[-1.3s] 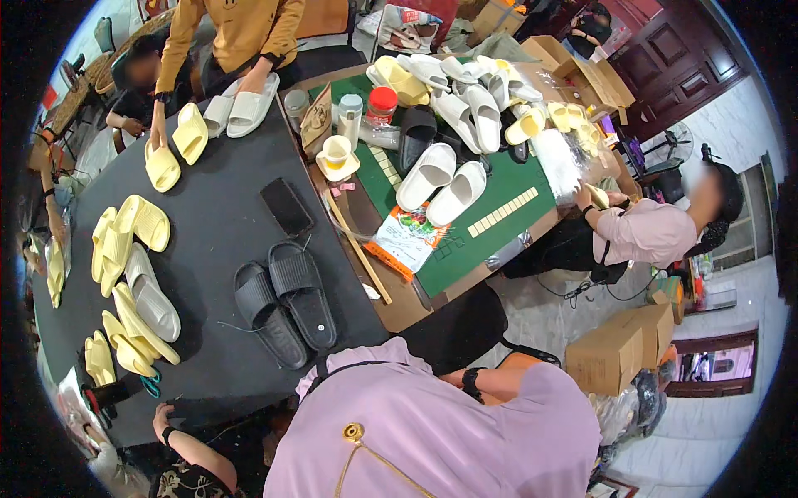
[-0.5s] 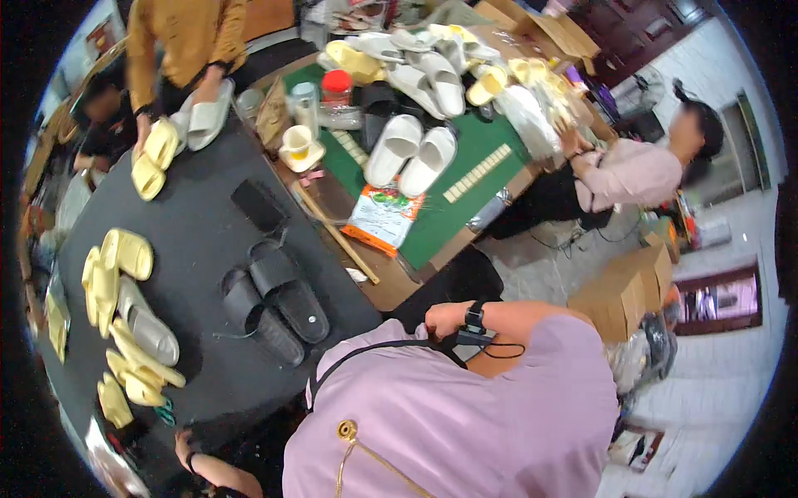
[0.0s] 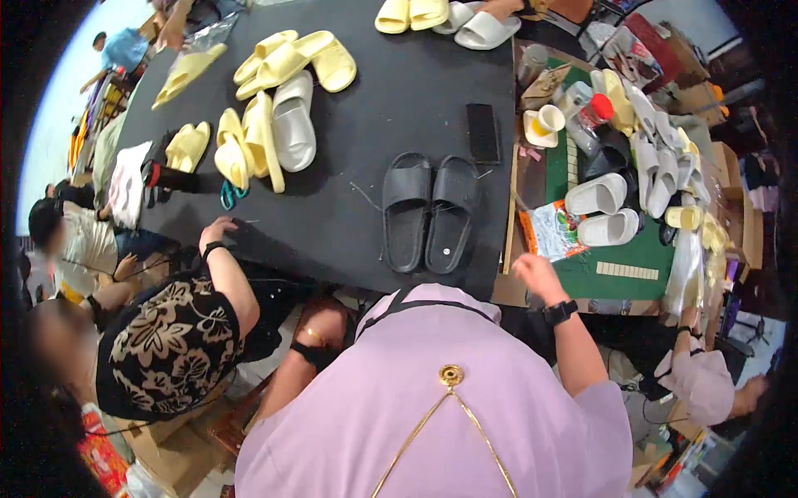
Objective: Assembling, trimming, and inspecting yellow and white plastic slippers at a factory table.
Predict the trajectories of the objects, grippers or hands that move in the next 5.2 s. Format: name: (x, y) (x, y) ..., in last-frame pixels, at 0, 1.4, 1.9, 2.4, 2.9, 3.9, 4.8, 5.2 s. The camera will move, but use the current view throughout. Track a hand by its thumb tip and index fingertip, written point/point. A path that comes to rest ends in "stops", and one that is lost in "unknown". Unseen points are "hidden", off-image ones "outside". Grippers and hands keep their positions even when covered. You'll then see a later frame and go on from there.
pair of black slippers: (429, 213) (422, 207) (420, 222) (416, 217) (410, 221) (401, 229) (421, 231) (427, 228)
left hand: (343, 299)/(344, 306) (381, 181)/(379, 186) (379, 213)/(379, 216) (399, 230)/(398, 233) (391, 213)/(397, 222) (387, 236)/(379, 231) (406, 189)/(412, 202) (411, 190)/(419, 195)
right hand: (516, 265)/(518, 270) (466, 172)/(472, 173) (459, 172)/(461, 173) (428, 168)/(430, 166) (398, 181)/(400, 179) (386, 190)/(389, 182) (411, 181)/(410, 183) (414, 181)/(414, 183)

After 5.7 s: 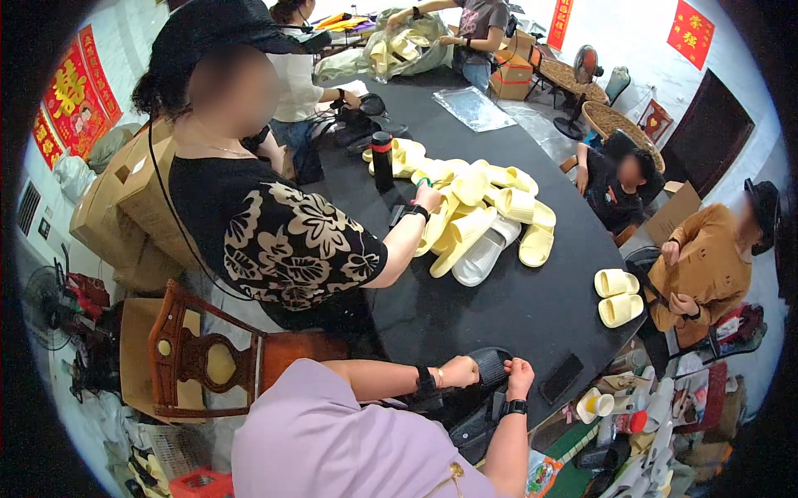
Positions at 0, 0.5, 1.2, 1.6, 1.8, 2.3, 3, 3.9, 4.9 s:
yellow slipper: (464, 240) (464, 240) (464, 240) (464, 240) (464, 240) (464, 240) (464, 240) (464, 240) (474, 267)
left hand: (477, 374)/(476, 377) (521, 368)/(522, 364) (514, 363)/(514, 361) (513, 363)/(514, 359) (513, 365)/(514, 361) (514, 364)/(514, 361) (515, 366)/(515, 364) (507, 349)/(511, 343) (453, 305)/(447, 297)
right hand: (517, 358)/(512, 359) (525, 363)/(521, 363) (519, 366)/(519, 365) (516, 369)/(519, 364) (516, 370)/(520, 364) (515, 370)/(520, 364) (517, 369)/(521, 365) (522, 373)/(524, 371) (467, 380)/(470, 394)

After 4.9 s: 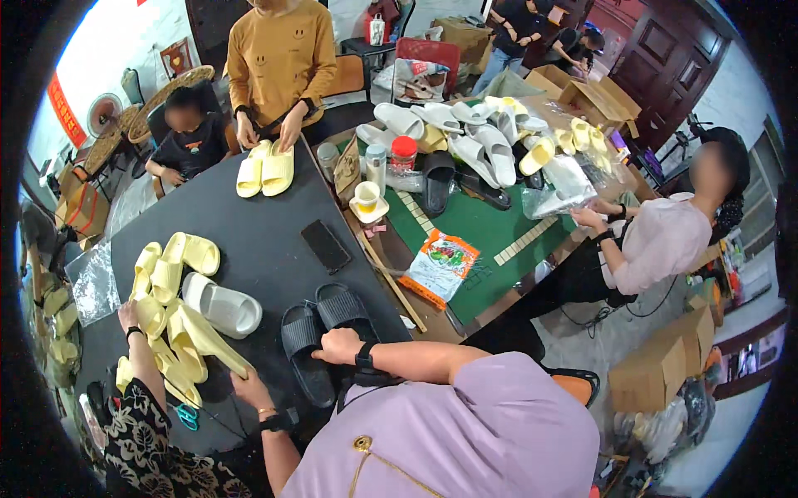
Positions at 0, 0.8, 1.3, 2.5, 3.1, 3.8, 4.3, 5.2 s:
pair of black slippers: (329, 339) (327, 325) (438, 210) (436, 216) stops
yellow slipper: (211, 340) (267, 348) (292, 339) (348, 314) (337, 320) (335, 325) (341, 327) (345, 324)
yellow slipper: (186, 352) (226, 354) (245, 352) (307, 341) (301, 343) (305, 344) (307, 346) (319, 344)
left hand: (246, 364)/(241, 368) (283, 374)/(272, 375) (296, 363)/(287, 358) (299, 352)/(291, 344) (316, 349)/(315, 342) (329, 337)/(326, 334) (330, 340)/(329, 337) (343, 358)/(342, 353)
right hand: (316, 356)/(334, 349) (330, 322)/(340, 319) (440, 209)/(454, 203) (364, 310)/(361, 293) (346, 339)/(341, 331) (335, 327)/(334, 326) (335, 290)/(336, 287) (318, 262)/(335, 240)

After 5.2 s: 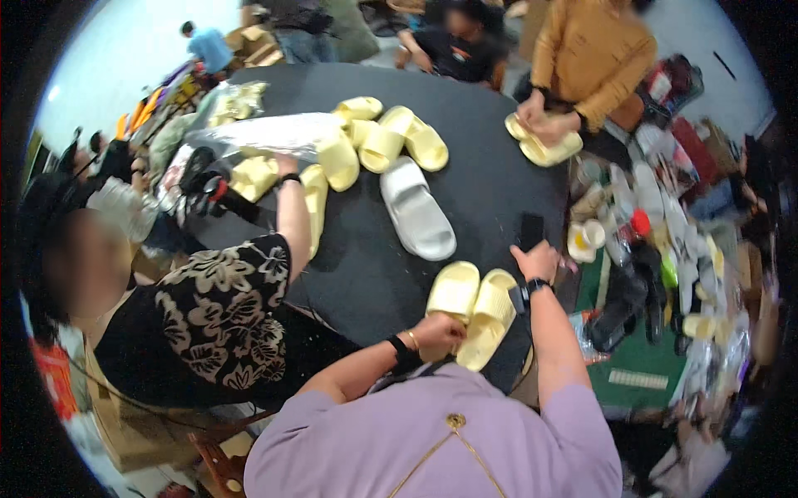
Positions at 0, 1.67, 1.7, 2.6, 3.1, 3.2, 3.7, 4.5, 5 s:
right hand: (515, 250)/(543, 247) (542, 260)/(539, 247) (542, 260)/(540, 245) (543, 260)/(538, 250) (545, 261)/(540, 250) (541, 259)/(536, 246) (543, 260)/(541, 248) (544, 277)/(541, 266) (543, 279)/(539, 271)

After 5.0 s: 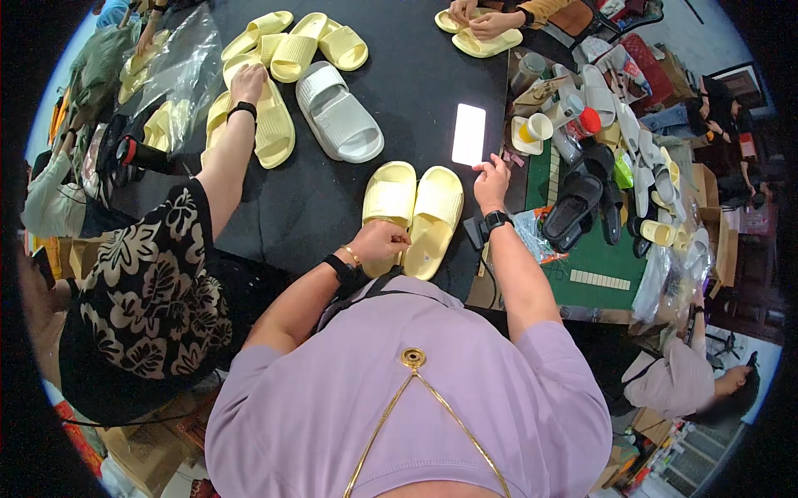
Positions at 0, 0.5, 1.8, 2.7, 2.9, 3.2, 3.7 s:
right hand: (484, 174)/(479, 166) (484, 172)/(481, 163) (485, 171)/(482, 158) (486, 165)/(485, 154) (485, 163)/(483, 150) (481, 162)/(480, 149) (479, 164)/(477, 150)

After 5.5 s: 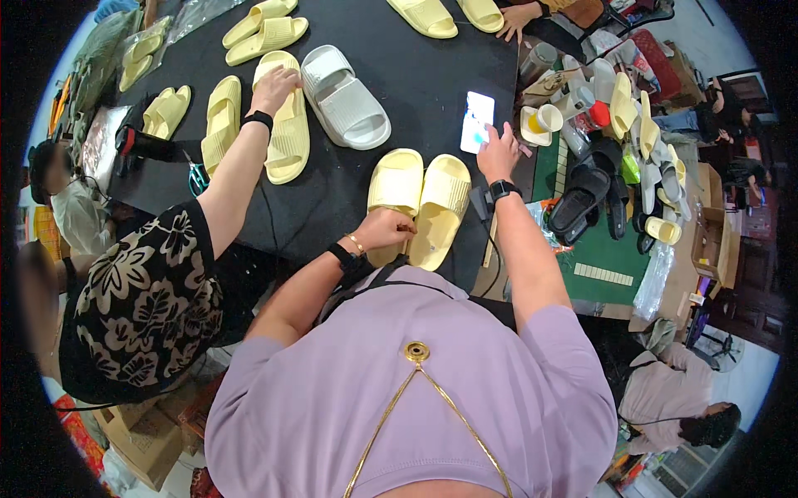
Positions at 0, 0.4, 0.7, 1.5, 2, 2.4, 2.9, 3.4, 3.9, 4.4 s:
yellow slipper: (440, 210) (440, 210) (440, 210) (440, 210) (440, 210) (440, 208) (440, 206) (441, 204) (439, 205) (445, 193)
left hand: (411, 236)/(412, 231) (409, 236)/(412, 232) (410, 236)/(412, 231) (410, 236)/(412, 232) (415, 231)/(414, 227) (422, 223)/(420, 221) (425, 227)/(420, 222) (423, 225)/(420, 220) (387, 186)/(385, 176) (375, 180)/(373, 174)
right hand: (487, 145)/(487, 126) (486, 147)/(489, 131) (492, 149)/(495, 134) (491, 145)/(494, 129) (465, 205)/(465, 196) (430, 222)/(431, 216) (431, 220)/(434, 221) (430, 219)/(434, 221) (421, 214)/(435, 219) (417, 194)/(432, 202)

